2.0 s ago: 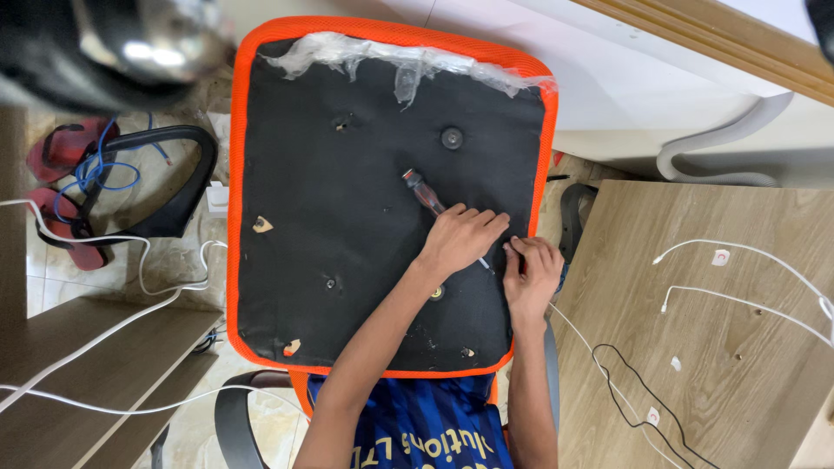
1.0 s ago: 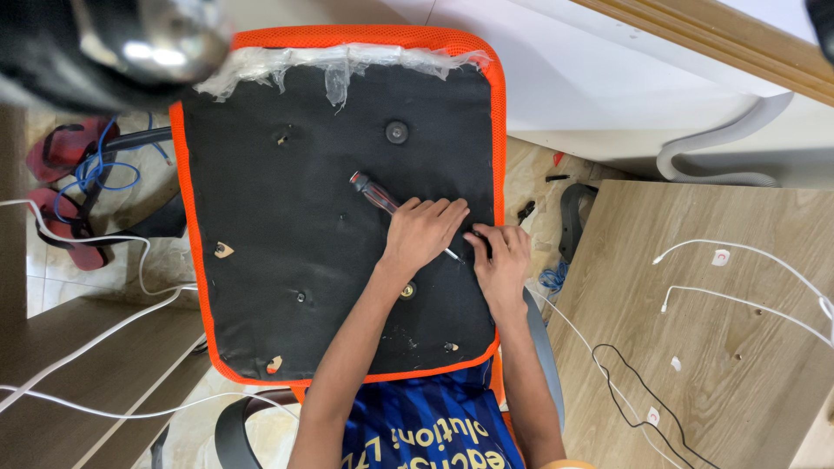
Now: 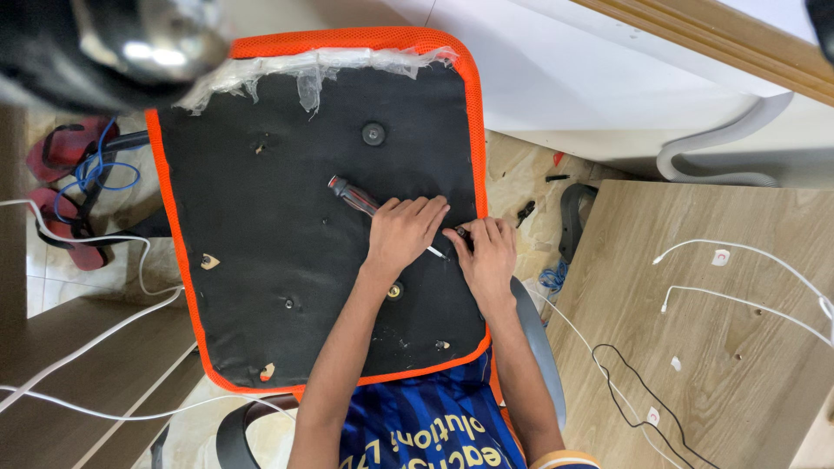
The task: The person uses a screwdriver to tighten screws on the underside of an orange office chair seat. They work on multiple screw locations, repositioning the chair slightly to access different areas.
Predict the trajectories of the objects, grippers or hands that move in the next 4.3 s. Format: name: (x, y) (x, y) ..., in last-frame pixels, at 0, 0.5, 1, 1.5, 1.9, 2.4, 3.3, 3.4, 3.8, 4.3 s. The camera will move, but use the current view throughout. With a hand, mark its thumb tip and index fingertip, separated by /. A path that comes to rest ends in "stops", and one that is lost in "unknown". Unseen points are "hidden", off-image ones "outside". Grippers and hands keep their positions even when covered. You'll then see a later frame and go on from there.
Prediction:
orange chair seat with black underside: (325, 216) (328, 211) (327, 211) (342, 208) stops
screwdriver with red and black handle: (367, 206) (370, 199) (369, 199) (383, 198) (392, 199) (378, 193) (387, 192) stops
left hand: (446, 205)/(439, 202) (445, 199)/(438, 196) (444, 200)/(439, 194) (458, 203)/(452, 197) (463, 204)/(458, 199) (450, 179)/(444, 174) (459, 185)/(453, 180) stops
right hand: (444, 232)/(462, 229) (449, 227)/(468, 221) (444, 233)/(469, 218) (465, 233)/(474, 222) (506, 214)/(508, 192) (495, 173)/(492, 156) (468, 222)/(486, 198) (474, 216)/(478, 205) stops

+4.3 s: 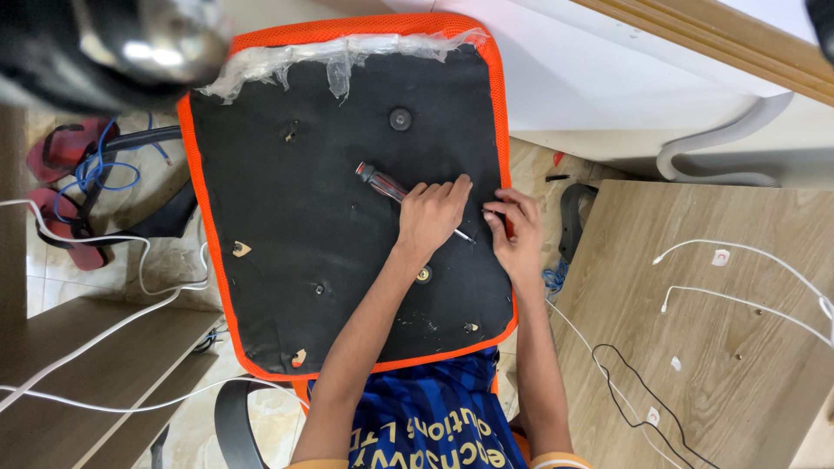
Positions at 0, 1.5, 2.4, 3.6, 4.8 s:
screwdriver with red and black handle: (395, 190) (395, 194) (570, 186) (521, 200) (510, 194)
left hand: (467, 186)/(461, 180) (464, 196)/(473, 173) (470, 191)/(481, 180) (480, 213)/(492, 210) (481, 211)/(493, 204)
right hand: (485, 216)/(488, 205) (466, 240)/(467, 210) (509, 202)/(508, 202) (497, 211)/(493, 205) (492, 206)/(493, 201)

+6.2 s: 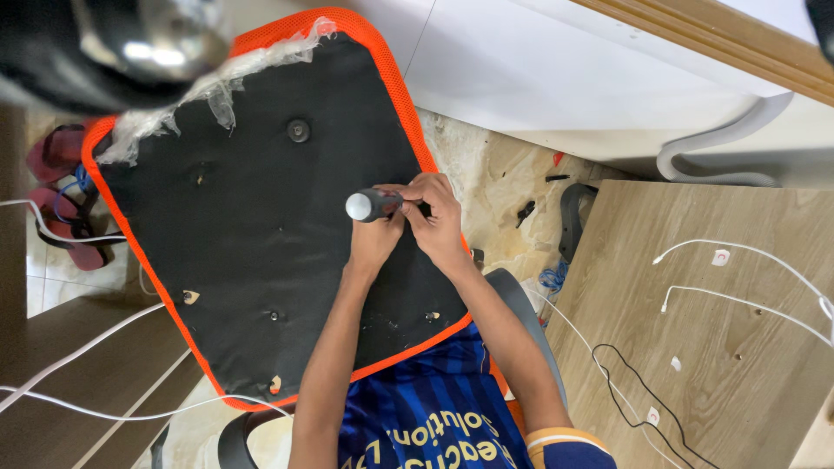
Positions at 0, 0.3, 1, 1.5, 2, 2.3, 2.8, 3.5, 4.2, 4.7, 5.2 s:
orange chair seat with black underside: (279, 221) (288, 218) (303, 214) (292, 219) (284, 224) stops
screwdriver with red and black handle: (383, 205) (403, 179) (471, 187) (466, 186) (429, 212) (438, 195) (437, 177) (432, 185) (441, 183) (446, 183) (442, 193)
left hand: (401, 206)/(406, 193) (407, 209)/(416, 201) (433, 210)/(442, 201) (424, 208)/(434, 198) (414, 209)/(425, 198) (421, 207)/(429, 200) (409, 205)/(421, 195) (416, 202)/(424, 193) stops
right hand: (399, 201)/(404, 193) (418, 197)/(419, 185) (447, 200)/(442, 194) (438, 198)/(431, 193) (426, 202)/(429, 196) (431, 200)/(425, 193) (421, 192)/(416, 188) (425, 195)/(421, 186) (423, 191)/(427, 186) (421, 190)/(430, 179) (416, 195)/(430, 179)

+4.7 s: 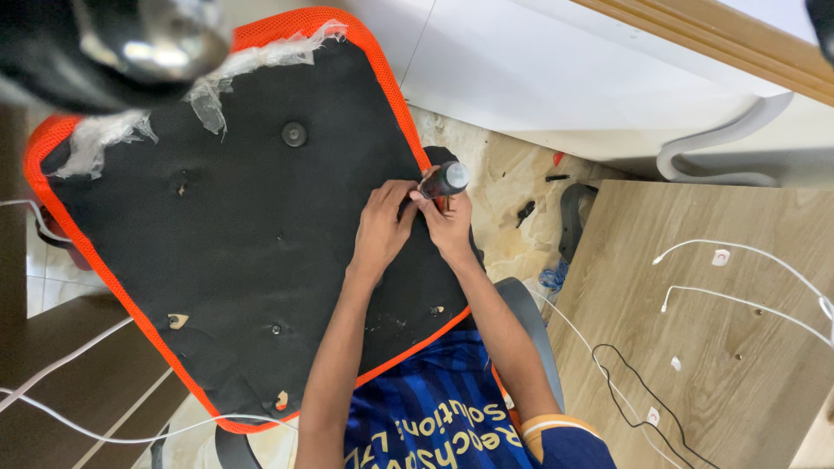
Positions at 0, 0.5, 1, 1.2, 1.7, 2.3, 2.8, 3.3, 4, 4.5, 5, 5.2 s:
screwdriver with red and black handle: (439, 184) (435, 194) (427, 195) (425, 195) (431, 188) (404, 181) (404, 185) (425, 188) (428, 184) (418, 194) (421, 185) (425, 192)
left hand: (411, 205)/(413, 188) (409, 206)/(413, 189) (406, 202)/(413, 190) (403, 202)/(416, 192) (401, 204)/(416, 190) (396, 202)/(407, 190) (394, 207)/(400, 205) (399, 204)/(408, 195) stops
right hand: (414, 191)/(423, 180) (409, 196)/(423, 180) (409, 199)/(410, 192) (416, 202)/(408, 194) (431, 205)/(412, 159) (408, 201)/(397, 178) (393, 200)/(403, 172) (407, 200)/(406, 190) (420, 196)/(405, 184) (411, 206)/(406, 174) (409, 195)/(403, 184) (423, 210)/(404, 179)

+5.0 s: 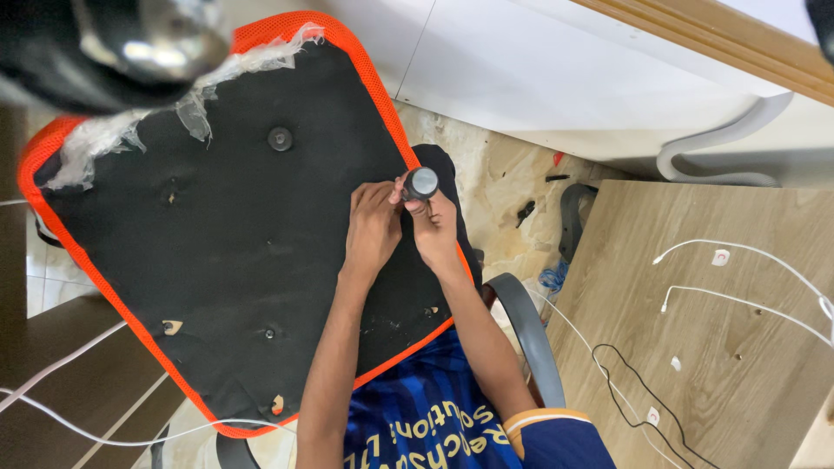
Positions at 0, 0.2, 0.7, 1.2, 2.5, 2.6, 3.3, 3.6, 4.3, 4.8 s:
screwdriver with red and black handle: (417, 186) (421, 193) (418, 179) (429, 183) (413, 198) (416, 196) (405, 184) (410, 183) (427, 195) (441, 188)
right hand: (405, 197)/(399, 185) (419, 212)/(400, 181) (405, 191)/(399, 186) (421, 208)/(405, 174) (415, 209)/(399, 198) (414, 208)/(399, 195) (403, 195)/(392, 198) (403, 195)/(390, 189) (409, 207)/(400, 195) (424, 204)/(416, 195)

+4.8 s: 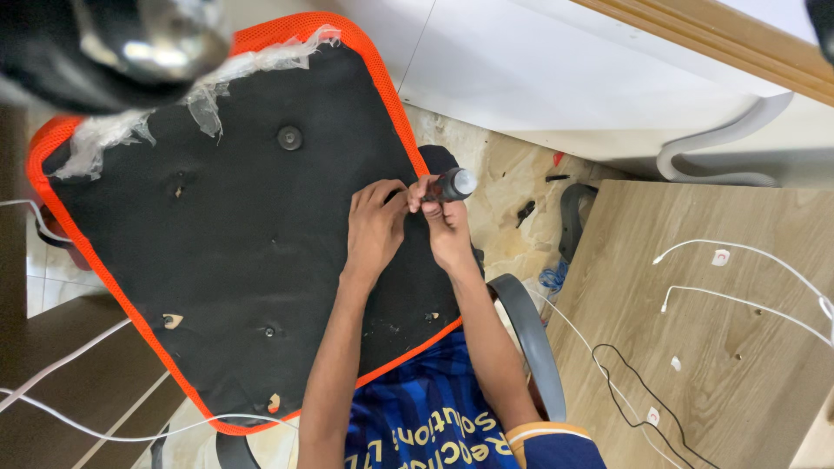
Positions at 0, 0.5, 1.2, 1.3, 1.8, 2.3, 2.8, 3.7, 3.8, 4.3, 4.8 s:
orange chair seat with black underside: (270, 232) (270, 231) (292, 232) (295, 232) (310, 219) (338, 197) (396, 209) (432, 219) (435, 218) (426, 221) (450, 230)
screwdriver with red and black handle: (444, 188) (442, 203) (434, 144) (439, 143) (464, 138) (488, 143) (545, 201) (587, 254) (590, 262) (580, 262) (618, 308)
left hand: (401, 207)/(408, 199) (402, 210)/(410, 197) (265, 197)/(258, 184) (177, 224)/(132, 217) (169, 211)/(118, 216) (201, 153)/(153, 150) (285, 121)/(247, 101) (317, 141)/(296, 151) (322, 137)/(306, 150) (319, 127)/(307, 149) (361, 129)/(347, 149)
right hand: (427, 203)/(419, 194) (416, 201)/(418, 196) (426, 149)/(440, 135) (431, 150)/(454, 131) (452, 144)/(467, 129) (476, 150)/(489, 148) (528, 201)/(533, 202) (560, 250)/(566, 248) (563, 256)/(568, 255) (555, 257)/(562, 256) (591, 291)/(594, 290)

